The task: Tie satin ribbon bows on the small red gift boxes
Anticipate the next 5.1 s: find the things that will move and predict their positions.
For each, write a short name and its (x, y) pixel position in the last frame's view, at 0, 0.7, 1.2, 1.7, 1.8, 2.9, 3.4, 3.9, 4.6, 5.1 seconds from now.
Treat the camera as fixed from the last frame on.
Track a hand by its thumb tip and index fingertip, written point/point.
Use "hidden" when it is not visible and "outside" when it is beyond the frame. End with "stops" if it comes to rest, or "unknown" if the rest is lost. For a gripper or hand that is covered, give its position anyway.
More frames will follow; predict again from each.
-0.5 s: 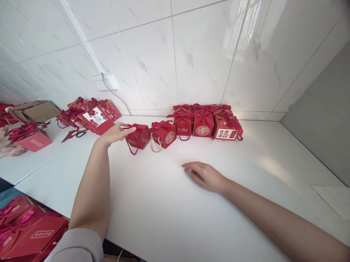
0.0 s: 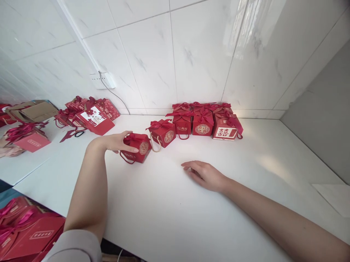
small red gift box with cord handles: (137, 147) (183, 168) (187, 171) (199, 167) (193, 167) (194, 167) (193, 168) (194, 171) stops
red satin ribbon: (130, 138) (181, 158) (186, 158) (195, 158) (192, 159) (190, 159) (190, 161) (192, 164) stops
left hand: (135, 150)/(135, 135) (176, 161)/(177, 151) (170, 164)/(179, 149) (140, 162)/(142, 164) (139, 160)/(143, 158) (179, 154)/(179, 158) (184, 162)/(180, 162) (185, 159)/(175, 165) (185, 162)/(177, 167) (187, 163)/(177, 168)
right hand: (191, 173)/(183, 167) (191, 169)/(189, 152) (198, 153)/(195, 156) (223, 135)/(223, 141) (228, 133)/(230, 141) (202, 157)/(210, 166) (201, 160)/(206, 165) (204, 155)/(204, 160) (202, 164)/(212, 169) (204, 169)/(211, 173)

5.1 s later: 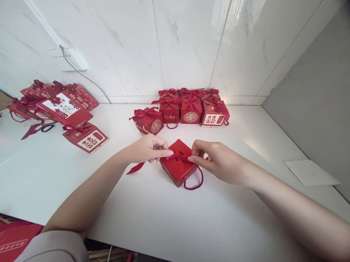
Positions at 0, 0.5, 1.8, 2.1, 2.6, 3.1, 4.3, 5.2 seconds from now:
left hand: (174, 154)/(163, 160) (173, 154)/(162, 160) (165, 162)/(160, 163) (175, 160)/(171, 162) (183, 161)/(185, 154) (185, 161)/(187, 158) (183, 147)/(182, 154) (181, 148)/(176, 147)
right hand: (191, 159)/(199, 163) (195, 165)/(201, 164) (199, 155)/(199, 158) (200, 155)/(204, 159) (193, 156)/(184, 157) (186, 157)/(177, 161) (187, 149)/(187, 151) (182, 150)/(182, 150)

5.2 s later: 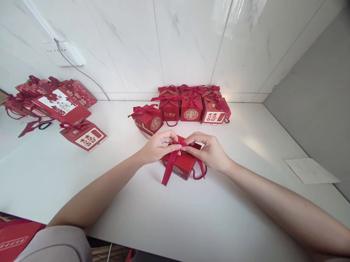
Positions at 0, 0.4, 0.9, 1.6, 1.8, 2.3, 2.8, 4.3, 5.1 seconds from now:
small red gift box with cord handles: (180, 160) (181, 160) (182, 160) (185, 159) (184, 158) (184, 156) (182, 156) (182, 153) (180, 150)
left hand: (181, 146)/(176, 146) (180, 143)/(177, 147) (182, 153)/(178, 147) (176, 148)/(182, 151) (176, 146)/(181, 149) (178, 145)/(177, 145) (180, 147)/(177, 143) (169, 147)/(170, 145) (173, 149)/(171, 148)
right hand: (182, 148)/(182, 148) (186, 149)/(184, 153) (187, 150)/(183, 154) (189, 150)/(184, 151) (187, 143)/(185, 145) (185, 146)/(183, 148) (185, 145)/(185, 148) (189, 142)/(191, 144) (180, 166)/(179, 155)

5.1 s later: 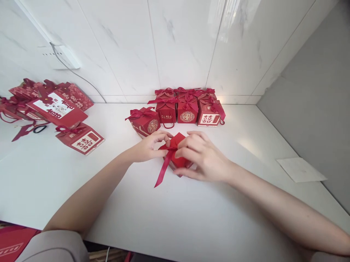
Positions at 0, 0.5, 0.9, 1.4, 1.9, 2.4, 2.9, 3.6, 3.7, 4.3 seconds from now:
small red gift box with cord handles: (177, 153) (176, 156) (177, 157) (178, 159) (178, 159) (178, 159) (177, 158) (177, 156) (177, 157) (177, 166)
red satin ribbon: (171, 151) (173, 151) (177, 152) (176, 153) (176, 153) (176, 153) (175, 150) (172, 148) (173, 148) (174, 159)
left hand: (170, 152)/(168, 150) (169, 148)/(164, 148) (166, 146)/(165, 147) (170, 157)/(162, 151) (169, 156)/(165, 153) (167, 150)/(166, 148) (170, 143)/(172, 141) (169, 141)/(168, 142) (170, 143)/(167, 147) (171, 152)/(159, 162)
right hand: (176, 168)/(176, 158) (179, 163)/(174, 166) (196, 162)/(195, 168) (185, 148)/(186, 147) (185, 148)/(186, 150) (184, 148)/(187, 152) (184, 148)/(185, 152) (184, 146)/(185, 152) (185, 146)/(186, 152) (182, 150)/(189, 158)

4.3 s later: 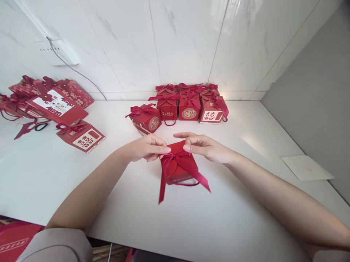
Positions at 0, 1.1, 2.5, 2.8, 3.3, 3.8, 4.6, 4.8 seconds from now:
small red gift box with cord handles: (179, 164) (176, 167) (178, 158) (178, 159) (178, 158) (177, 164) (172, 160) (172, 160)
red satin ribbon: (176, 156) (175, 160) (175, 152) (175, 152) (176, 152) (176, 157) (170, 154) (168, 153)
left hand: (172, 150)/(160, 160) (168, 157)/(155, 167) (170, 150)/(154, 156) (168, 148)/(151, 154) (170, 151)/(155, 158) (176, 155)/(173, 153) (170, 153)/(167, 153) (168, 146)/(167, 147)
right hand: (183, 148)/(190, 156) (183, 157)/(189, 166) (191, 152)/(200, 155) (192, 151)/(199, 155) (190, 137)/(189, 146) (189, 173)/(207, 194) (190, 168)/(203, 172) (194, 169)/(201, 173)

